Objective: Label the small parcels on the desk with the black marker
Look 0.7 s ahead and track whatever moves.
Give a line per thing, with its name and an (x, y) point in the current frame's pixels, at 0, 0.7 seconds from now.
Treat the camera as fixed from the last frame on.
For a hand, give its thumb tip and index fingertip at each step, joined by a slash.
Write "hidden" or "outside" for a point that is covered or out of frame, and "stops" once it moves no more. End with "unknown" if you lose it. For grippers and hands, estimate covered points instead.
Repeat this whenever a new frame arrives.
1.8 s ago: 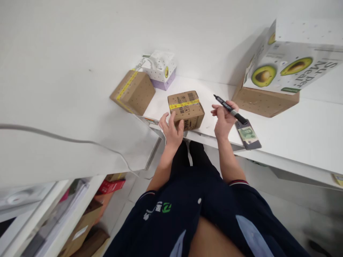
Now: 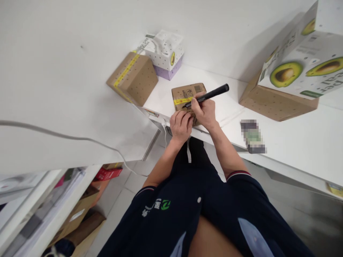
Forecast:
black marker: (206, 96) (222, 110)
right hand: (191, 97)/(191, 101) (220, 107)/(217, 97)

